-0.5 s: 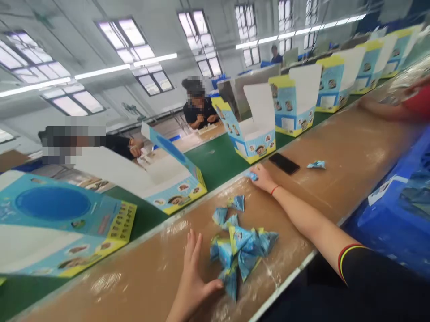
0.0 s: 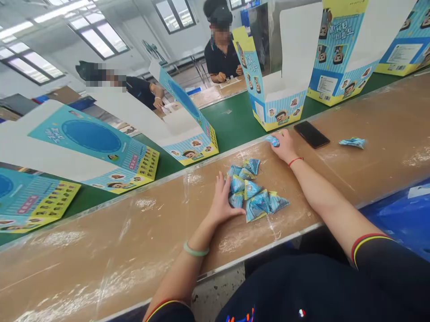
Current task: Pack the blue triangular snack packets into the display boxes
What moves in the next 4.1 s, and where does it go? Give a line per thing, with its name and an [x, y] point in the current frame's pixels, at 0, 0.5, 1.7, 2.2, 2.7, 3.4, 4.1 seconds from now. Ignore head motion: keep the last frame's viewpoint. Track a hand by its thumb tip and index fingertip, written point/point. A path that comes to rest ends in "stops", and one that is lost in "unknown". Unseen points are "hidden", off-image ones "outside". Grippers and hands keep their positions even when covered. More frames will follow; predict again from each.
blue and yellow display box: [277, 76] [277, 76] [277, 76] [281, 86] [286, 84] [285, 78] [289, 90]
blue triangular snack packets: [273, 140] [274, 141] [301, 131] [307, 145] [319, 139] [338, 129] [330, 131]
pile of blue triangular snack packets: [254, 192] [270, 181] [316, 155] stops
left hand: [245, 214]/[229, 176] [265, 176]/[263, 154] [299, 150]/[303, 138] [280, 105]/[277, 98] [294, 119]/[291, 108] [306, 114]/[303, 104] [289, 126]/[294, 122]
right hand: [272, 145]/[270, 137] [275, 144]/[271, 136] [305, 134]/[301, 126] [309, 153]/[303, 141] [315, 141]/[317, 130] [330, 130]/[334, 118] [330, 133]/[331, 125]

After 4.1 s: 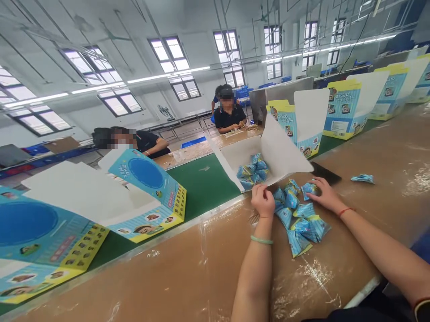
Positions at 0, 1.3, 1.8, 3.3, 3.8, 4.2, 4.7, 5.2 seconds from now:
blue and yellow display box: [259, 159] [260, 150] [259, 145] stops
blue and yellow display box: [299, 125] [299, 125] [299, 125] [299, 125] [299, 125] [299, 125] [292, 132] [295, 135]
blue triangular snack packets: [309, 190] [324, 141] hidden hidden hidden hidden hidden hidden
blue triangular snack packets: hidden [314, 170] [314, 170] [335, 154] [334, 152] [341, 149] [335, 152] [334, 154]
left hand: [264, 191]/[269, 187] [260, 182]/[256, 174] [287, 185]/[285, 179] unknown
right hand: [308, 193]/[308, 183] [315, 145]/[325, 134] [300, 163]/[297, 158] [305, 167]/[311, 170] [303, 165]/[309, 168] [307, 161]/[313, 167] [320, 162]/[318, 169] [319, 164]/[317, 171]

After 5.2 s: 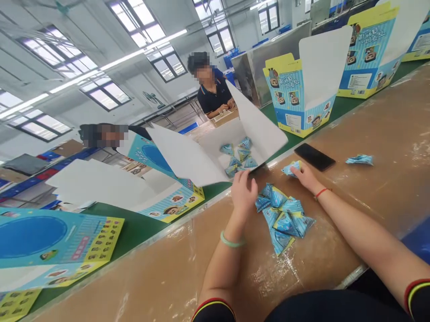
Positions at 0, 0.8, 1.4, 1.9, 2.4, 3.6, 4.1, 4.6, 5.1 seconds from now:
blue and yellow display box: [232, 150] [222, 150] [189, 168] stops
blue and yellow display box: [302, 89] [302, 89] [292, 96] [306, 99] [335, 100] [272, 119] stops
blue triangular snack packets: [291, 168] [293, 166] [309, 155] [400, 111] hidden hidden hidden hidden hidden
blue triangular snack packets: hidden hidden hidden hidden hidden [272, 194] [289, 170] [287, 176] [285, 175]
left hand: [251, 179]/[249, 169] [232, 165]/[223, 154] [297, 131]/[293, 111] [301, 150]/[304, 135] [294, 165]/[298, 148] [266, 190]/[268, 184] [259, 187]/[266, 184] unknown
right hand: [289, 166]/[292, 171] [287, 166]/[291, 169] [300, 154]/[295, 158] [355, 128]/[344, 118] [328, 133]/[320, 140] [282, 211]/[268, 199] [284, 172]/[285, 164] [286, 192]/[278, 169] [280, 186]/[278, 170]

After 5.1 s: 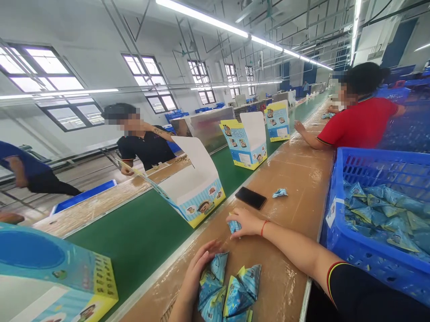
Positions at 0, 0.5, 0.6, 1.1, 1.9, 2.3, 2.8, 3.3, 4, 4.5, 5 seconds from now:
blue and yellow display box: [189, 186] [189, 186] [189, 186] [189, 186] [157, 209] [87, 281] [85, 276] [83, 273] [132, 237] [75, 280] [75, 280]
blue and yellow display box: [245, 141] [245, 141] [245, 141] [245, 141] [245, 141] [245, 141] [245, 141] [245, 141] [245, 141] [223, 162] [231, 167]
blue triangular snack packets: [234, 225] [238, 223] [238, 223] [237, 222] [236, 223] [237, 229] [238, 226] [237, 224] [235, 223] [232, 224] [246, 226]
left hand: [207, 249]/[215, 241] [208, 250]/[216, 241] [208, 249]/[216, 242] [210, 249]/[217, 242] [175, 234]/[170, 227] [179, 281]/[179, 271] [165, 291]/[167, 282] [154, 297]/[155, 288] [149, 238]/[147, 234] [225, 178]/[218, 168] [233, 210]/[233, 193]
right hand: [231, 241]/[227, 223] [241, 244]/[228, 216] [241, 241]/[230, 217] [234, 237]/[232, 217] [235, 234]/[231, 216] [236, 237]/[231, 220] [237, 236]/[232, 220] [237, 232]/[233, 217] [234, 235]/[229, 217] [229, 236]/[227, 217] [246, 233]/[239, 224]

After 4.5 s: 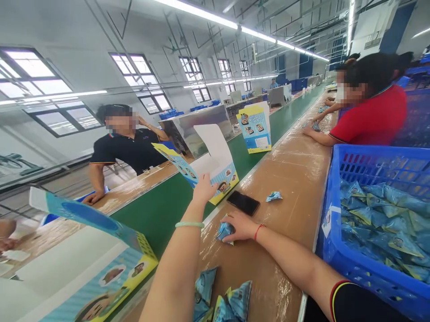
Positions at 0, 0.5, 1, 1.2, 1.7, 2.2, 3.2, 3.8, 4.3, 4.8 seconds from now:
blue and yellow display box: [208, 170] [213, 177] [205, 182] [205, 180] [196, 186] [106, 256] stops
blue triangular snack packets: [225, 232] [238, 235] [220, 179] hidden hidden hidden hidden hidden hidden hidden
blue triangular snack packets: [206, 282] [206, 282] [206, 282] [206, 282] [211, 277] [223, 250] [217, 247] stops
left hand: [216, 183]/[209, 172] [225, 218]/[225, 199] [218, 231]/[220, 208] [213, 230]/[216, 206] [193, 210]/[189, 193] outside/[184, 319] [208, 260]/[211, 251] [213, 265]/[213, 246] [216, 263]/[213, 247] [216, 265]/[214, 254]
right hand: [222, 245]/[220, 224] [238, 243]/[231, 232] [219, 188]/[229, 166] [231, 194]/[227, 195] [214, 293]/[210, 292] [220, 266]/[213, 239] [214, 266]/[211, 244] [212, 263]/[210, 242] [214, 265]/[211, 243] [214, 265]/[212, 245]

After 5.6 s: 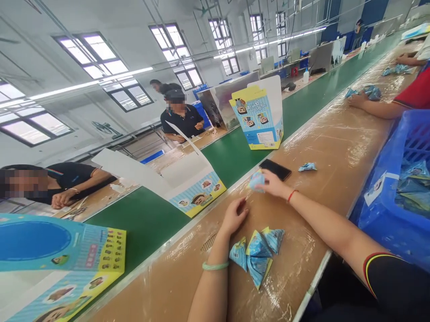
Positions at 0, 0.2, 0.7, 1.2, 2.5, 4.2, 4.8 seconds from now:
blue and yellow display box: [259, 116] [259, 116] [249, 123] [247, 122] [226, 143] [328, 130] [328, 130]
blue triangular snack packets: [257, 181] [286, 142] [264, 153] hidden hidden hidden hidden
left hand: [246, 211]/[247, 198] [248, 210]/[248, 201] [249, 214]/[250, 207] [256, 209]/[256, 203] [277, 210]/[274, 190] outside outside/[416, 110]
right hand: [255, 186]/[257, 179] [282, 140]/[281, 141] [261, 147]/[263, 150] [239, 123]/[248, 119] [234, 157]/[226, 149] outside outside

